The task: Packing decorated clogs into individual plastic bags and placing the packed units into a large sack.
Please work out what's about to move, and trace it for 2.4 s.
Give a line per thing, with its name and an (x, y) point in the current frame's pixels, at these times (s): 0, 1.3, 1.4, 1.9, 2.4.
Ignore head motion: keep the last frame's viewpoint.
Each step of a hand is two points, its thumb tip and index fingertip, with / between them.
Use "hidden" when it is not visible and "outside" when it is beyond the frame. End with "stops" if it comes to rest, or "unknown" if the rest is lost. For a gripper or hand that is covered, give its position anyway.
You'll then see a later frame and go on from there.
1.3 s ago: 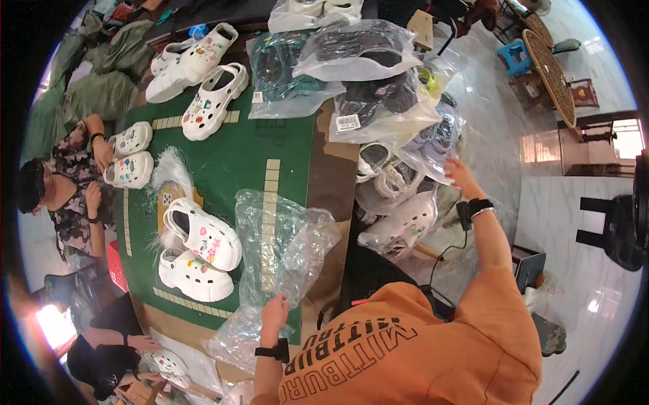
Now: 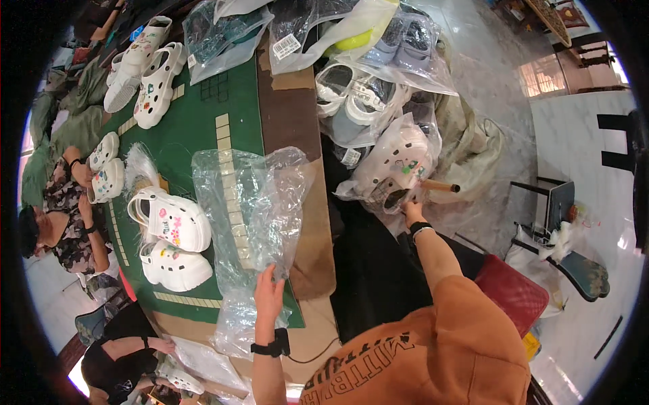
bagged pair of white decorated clogs: (393, 167) (393, 158) (395, 158) (416, 158) (395, 177)
left hand: (280, 285)/(271, 268) (277, 283)/(269, 270) (271, 288)/(259, 276) (378, 190)/(376, 148) (372, 205)/(380, 171)
right hand: (396, 201)/(406, 195) (379, 184)/(368, 185) (375, 187)/(368, 186) (364, 206)/(357, 203) (360, 244)/(350, 239)

